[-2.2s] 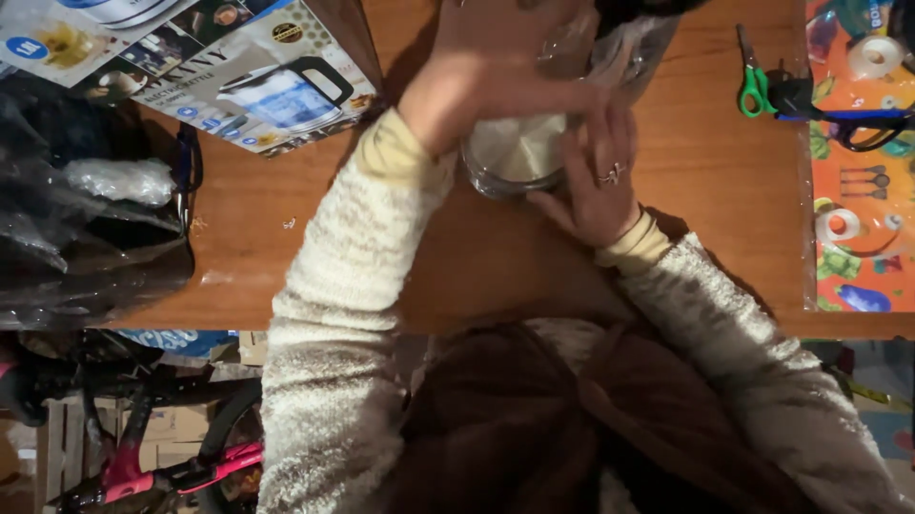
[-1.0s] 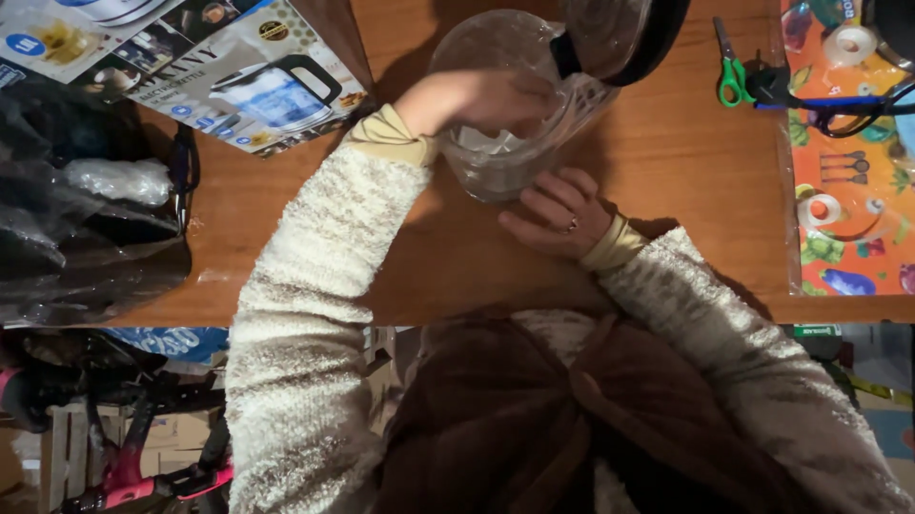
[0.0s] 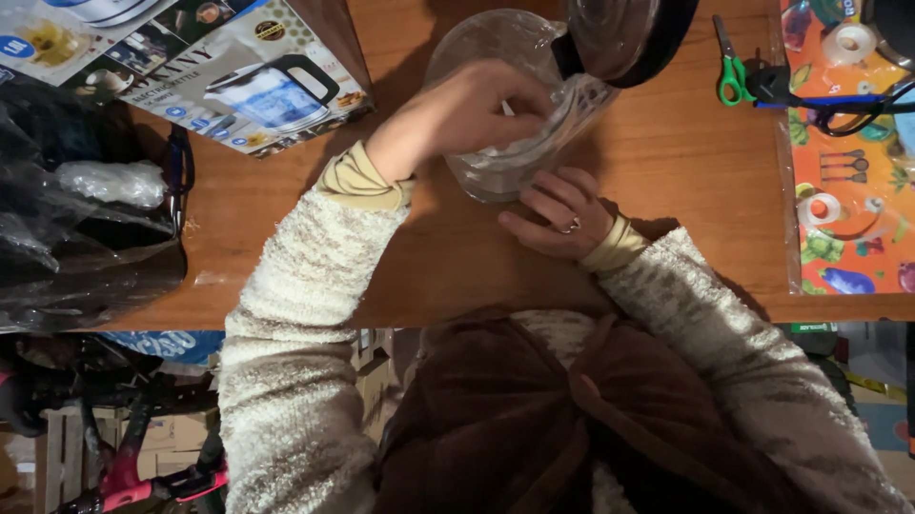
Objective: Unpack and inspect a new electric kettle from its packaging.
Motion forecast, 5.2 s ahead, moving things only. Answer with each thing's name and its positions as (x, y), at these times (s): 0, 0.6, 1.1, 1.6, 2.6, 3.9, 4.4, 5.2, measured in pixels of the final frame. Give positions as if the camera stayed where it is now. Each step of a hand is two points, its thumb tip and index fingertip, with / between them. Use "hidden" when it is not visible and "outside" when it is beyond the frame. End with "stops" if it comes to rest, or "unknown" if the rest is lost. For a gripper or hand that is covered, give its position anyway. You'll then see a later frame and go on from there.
glass electric kettle with black hinged lid: (526, 103) (516, 102) (508, 98) (513, 114) (523, 126) (541, 143) stops
left hand: (533, 127)/(545, 112) (536, 145)/(548, 136) (528, 176)/(536, 156) (524, 218)/(516, 201) (509, 235)/(491, 214) (579, 241)/(564, 237) (591, 240)/(567, 243) (588, 239)/(563, 242)
right hand: (516, 219)/(504, 222) (575, 150)/(572, 104) (559, 157)/(543, 104) (572, 170)/(564, 159) (563, 210)/(552, 199) (597, 149)/(628, 98) (585, 128)/(615, 107) (584, 126)/(614, 100)

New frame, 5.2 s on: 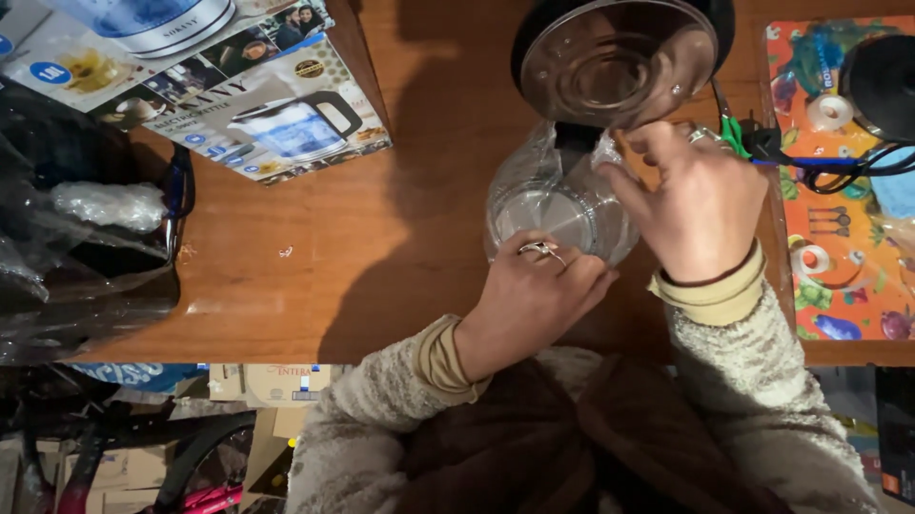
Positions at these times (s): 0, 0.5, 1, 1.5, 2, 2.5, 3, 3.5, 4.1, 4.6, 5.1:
glass electric kettle with black hinged lid: (566, 180) (568, 181) (566, 179) (566, 179) (569, 180) (569, 180) (574, 183) (571, 185) (571, 183) (575, 198) (615, 202)
left hand: (610, 275)/(587, 277) (614, 278)/(589, 278) (614, 278)/(604, 261) (617, 276)/(591, 280) (619, 276)/(593, 278) (613, 274)/(588, 277) (616, 278)/(594, 280) (614, 280)/(592, 282) (619, 296)/(598, 269) (511, 285)/(513, 243) (603, 330)/(615, 290)
right hand: (606, 170)/(638, 148) (601, 163)/(624, 155) (610, 173)/(621, 180) (606, 173)/(633, 153) (605, 157)/(637, 170) (640, 174)/(645, 149) (618, 253)/(630, 239) (613, 206)/(617, 192) (602, 227)/(614, 216) (605, 295)/(597, 276) (701, 250)/(678, 222)

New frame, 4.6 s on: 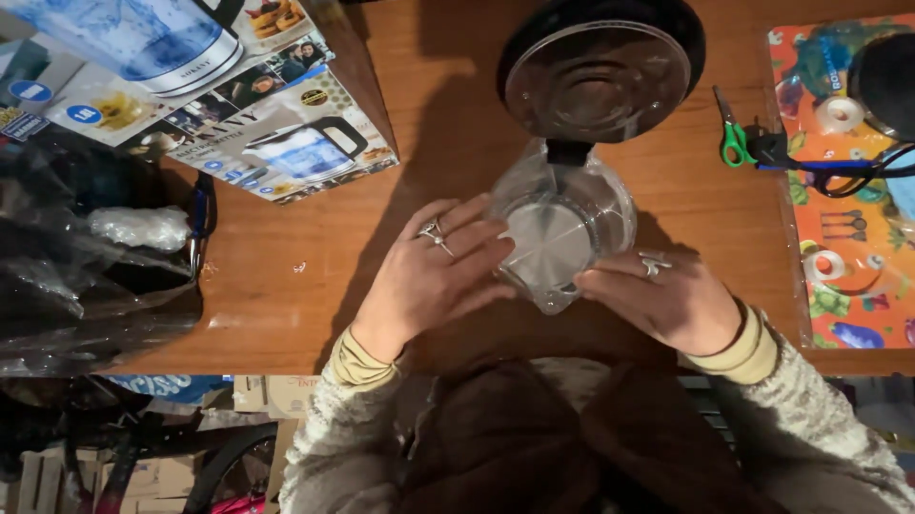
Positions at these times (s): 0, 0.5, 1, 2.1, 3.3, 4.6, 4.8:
glass electric kettle with black hinged lid: (565, 203) (605, 206) (612, 203) (612, 205) (614, 202) (592, 205) (591, 206)
left hand: (507, 288)/(506, 247) (596, 329)/(605, 289) (560, 276)/(561, 248) (563, 277)/(573, 220) (577, 288)/(579, 262) (551, 295)/(554, 274) (584, 316)/(584, 286)
right hand: (598, 295)/(588, 277) (693, 250)/(670, 223) (593, 219)/(584, 190) (581, 286)/(585, 263) (594, 316)/(585, 237) (636, 323)/(629, 268) (630, 328)/(616, 282)

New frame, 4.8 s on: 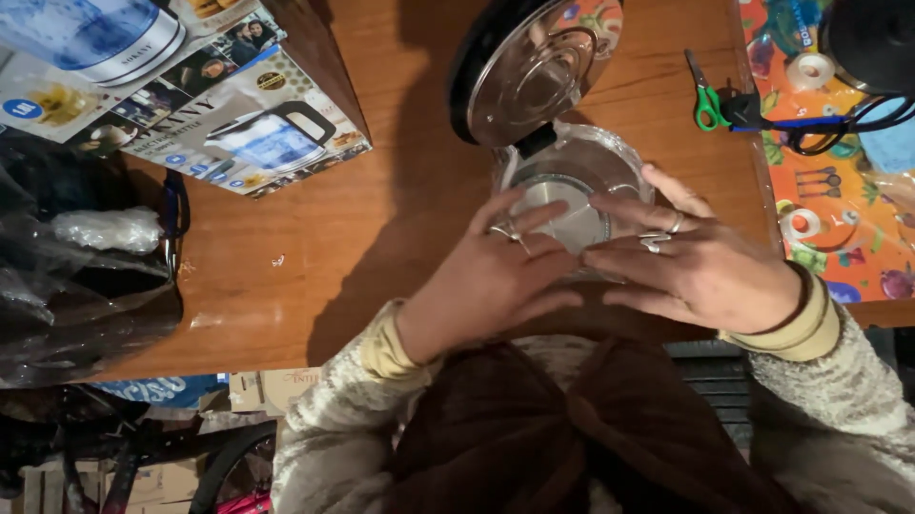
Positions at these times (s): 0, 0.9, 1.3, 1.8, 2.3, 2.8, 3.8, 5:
glass electric kettle with black hinged lid: (568, 183) (558, 183) (551, 187) (555, 182) (558, 177) (561, 179) (557, 179) (545, 189)
left hand: (567, 297)/(565, 266) (543, 286)/(539, 266) (593, 317)/(587, 286) (591, 309)/(569, 280) (552, 289)/(524, 267) (553, 289)/(529, 267) (519, 199)/(494, 150) (504, 182)/(480, 168)
right hand: (615, 305)/(598, 260) (601, 301)/(586, 265) (607, 292)/(600, 258) (611, 285)/(618, 241) (618, 294)/(624, 243) (637, 279)/(637, 206) (616, 167)/(624, 130) (604, 179)/(616, 142)

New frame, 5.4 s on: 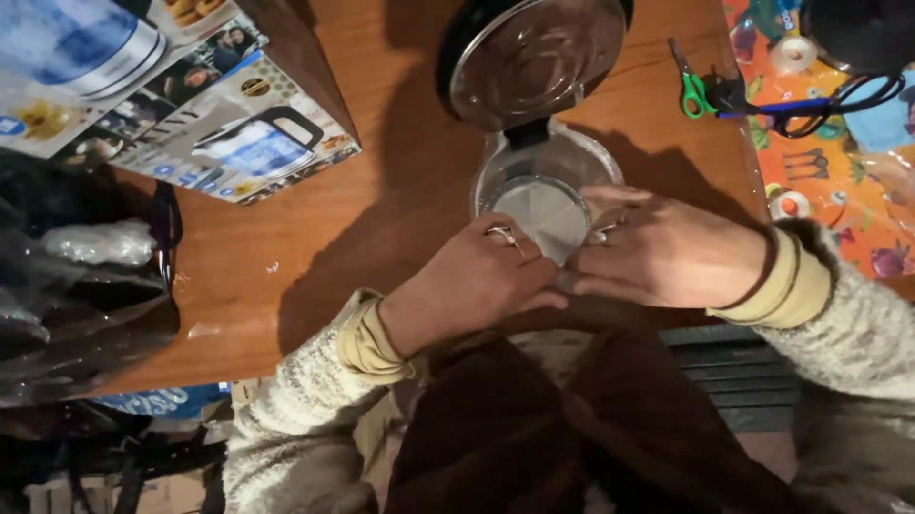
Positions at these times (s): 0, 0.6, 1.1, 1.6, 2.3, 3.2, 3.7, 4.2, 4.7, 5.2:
glass electric kettle with black hinged lid: (543, 178) (537, 181) (518, 155) (500, 152) (502, 146) (508, 159) (506, 169) (513, 178) (512, 177) (526, 166)
left hand: (558, 306)/(539, 278) (562, 295)/(543, 275) (491, 257)/(508, 226) (532, 234)/(531, 229) (544, 234)/(531, 223) (531, 255)/(530, 243) (524, 263)/(513, 256) (538, 277)/(511, 272) (551, 273)/(523, 261) (479, 255)/(485, 227)
right hand: (584, 288)/(580, 264) (596, 265)/(601, 262) (546, 232)/(549, 234) (560, 205)/(537, 200) (576, 209)/(544, 208) (574, 210)/(558, 215) (571, 229)/(554, 234) (587, 243)/(578, 225) (586, 272)/(554, 238) (629, 197)/(606, 185)

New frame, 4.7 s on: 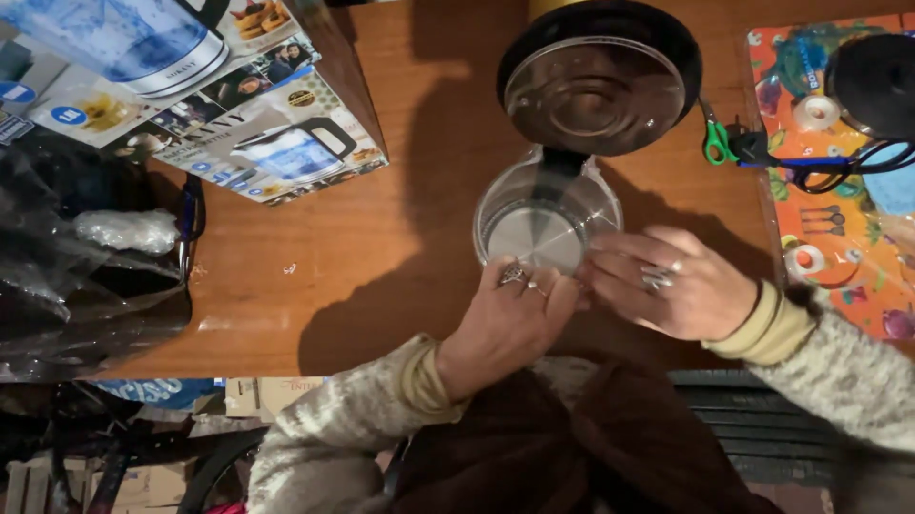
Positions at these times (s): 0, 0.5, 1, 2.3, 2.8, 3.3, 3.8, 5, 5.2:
glass electric kettle with black hinged lid: (550, 207) (565, 198) (603, 176) (602, 174) (607, 171) (620, 162) (627, 165) (576, 161) (575, 168)
left hand: (581, 304)/(555, 290) (512, 280)/(522, 254) (607, 268)/(630, 210) (596, 245)/(581, 231) (598, 244)/(577, 230) (600, 249)/(588, 219) (603, 250)/(588, 227) (568, 249)/(555, 225) (566, 253)/(553, 228)
right hand: (616, 307)/(588, 270) (663, 237)/(641, 223) (697, 173)/(659, 151) (623, 240)/(603, 239) (635, 234)/(623, 226) (614, 228)/(608, 220) (621, 226)/(629, 222) (588, 241)/(565, 219) (593, 246)/(572, 224)

